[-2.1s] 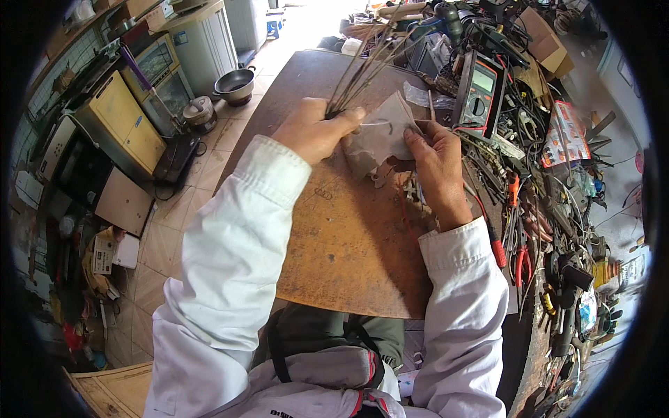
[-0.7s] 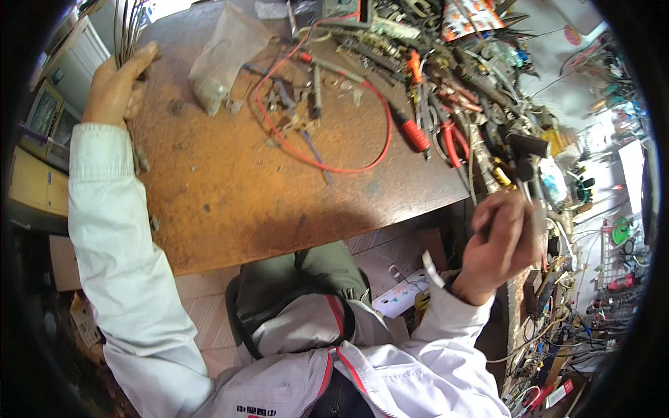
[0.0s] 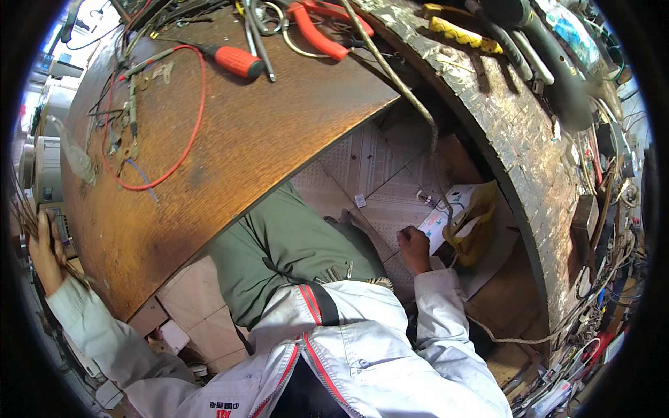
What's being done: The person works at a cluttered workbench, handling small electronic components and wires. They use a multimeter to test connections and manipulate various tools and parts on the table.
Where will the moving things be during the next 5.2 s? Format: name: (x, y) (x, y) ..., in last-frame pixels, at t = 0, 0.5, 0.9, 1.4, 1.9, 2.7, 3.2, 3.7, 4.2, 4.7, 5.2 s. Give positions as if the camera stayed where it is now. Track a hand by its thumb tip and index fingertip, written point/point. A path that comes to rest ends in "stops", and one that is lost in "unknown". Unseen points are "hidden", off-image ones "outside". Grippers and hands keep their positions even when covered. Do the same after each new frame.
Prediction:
bundle of thin metal rods: (31, 225) (50, 272) (75, 277) (84, 271) (84, 271) (94, 256) (93, 264) (92, 258) (95, 256) (95, 253) (99, 344)
left hand: (42, 211)/(49, 214) (61, 267)/(68, 271) (82, 276)/(83, 275) (87, 271)/(81, 273) (89, 274)/(83, 274) (98, 267)/(88, 262) (94, 264)/(90, 264) (92, 256)/(87, 257) (96, 255)/(87, 255) (98, 257)/(89, 257) (97, 336)/(100, 331)
right hand: (398, 233)/(401, 234) (368, 237)/(373, 236) (357, 234)/(364, 229) (359, 230)/(363, 230) (360, 231)/(364, 233) (388, 217)/(394, 212) (392, 220)/(397, 216) (394, 221)/(399, 219) (403, 229)/(408, 226) (371, 233)/(375, 220) (369, 187)/(369, 178)

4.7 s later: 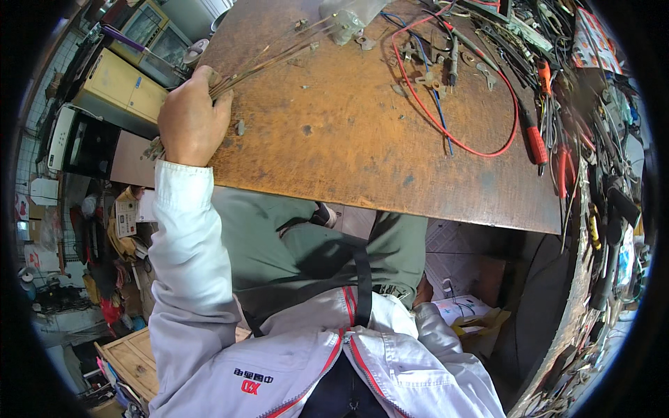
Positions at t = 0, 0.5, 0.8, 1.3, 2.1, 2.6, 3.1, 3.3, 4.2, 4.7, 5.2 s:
bundle of thin metal rods: (227, 84) (104, 159) (155, 225) (159, 234) (164, 247) (163, 215) outside outside outside outside outside
clear plastic bag of small parts: (353, 17) (353, 17) (353, 17) (353, 17) (353, 17) (353, 17) (353, 17) (353, 17) (367, 5) (372, 3) outside
small dark part: hidden hidden hidden (344, 206) (291, 218) (251, 269) outside outside outside hidden hidden
left hand: (227, 90)/(214, 79) (114, 151)/(120, 149) (165, 224)/(170, 226) (157, 257)/(159, 257) (167, 242)/(174, 240) (157, 209)/(164, 209) outside outside outside outside outside
right hand: (407, 280)/(415, 273) (451, 251)/(454, 245) (317, 218)/(319, 211) (340, 196)/(342, 199) (287, 224)/(292, 220) (259, 277)/(252, 262) outside outside outside outside outside

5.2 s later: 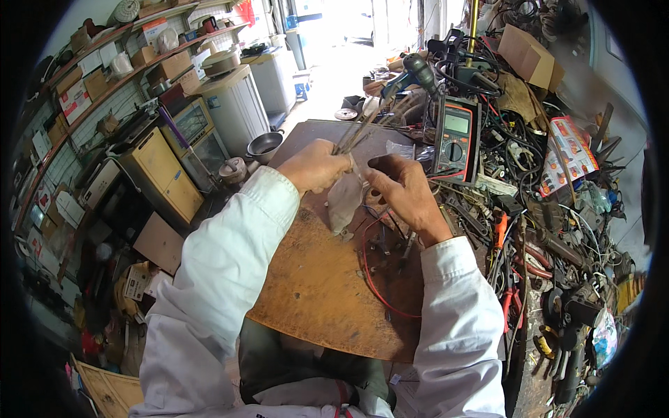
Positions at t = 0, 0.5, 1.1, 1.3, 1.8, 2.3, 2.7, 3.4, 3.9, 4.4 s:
bundle of thin metal rods: (346, 143) (326, 137) (271, 150) (265, 153) (261, 152) (262, 154) (263, 156) (257, 143) (285, 159) (308, 184)
clear plastic bag of small parts: (346, 196) (362, 193) (371, 192) (366, 193) (375, 193) (373, 194) (380, 183) (388, 195) (380, 202) (379, 200)
left hand: (351, 163)/(342, 172) (334, 154)/(325, 165) (285, 157)/(284, 165) (281, 157)/(280, 165) (276, 157)/(274, 167) (277, 158)/(275, 168) (278, 160)/(276, 168) (261, 151)/(270, 159) (282, 169)/(279, 168) (307, 196)/(296, 179)
right hand: (368, 179)/(370, 170) (381, 189)/(384, 181) (364, 225)/(354, 211) (361, 226)/(355, 212) (388, 195)/(384, 188) (388, 184)/(386, 180) (397, 165)/(394, 159) (399, 171)/(396, 167) (387, 186)/(384, 182) (387, 183)/(384, 178)

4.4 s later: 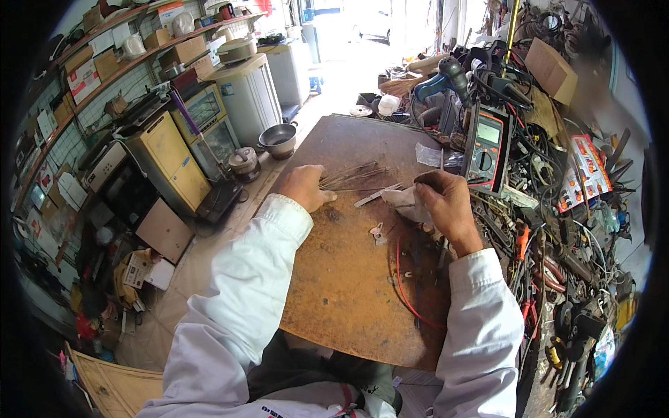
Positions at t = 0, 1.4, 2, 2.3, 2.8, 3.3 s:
left hand: (332, 194)/(321, 176) (329, 205)/(322, 200) (334, 197)/(333, 190) (326, 184)/(332, 194) (334, 197)/(339, 201) (336, 217)/(342, 216)
right hand: (421, 188)/(417, 183) (423, 188)/(420, 183) (424, 200)/(422, 195) (433, 207)/(433, 199) (401, 286)/(418, 278) (394, 265)/(406, 250)

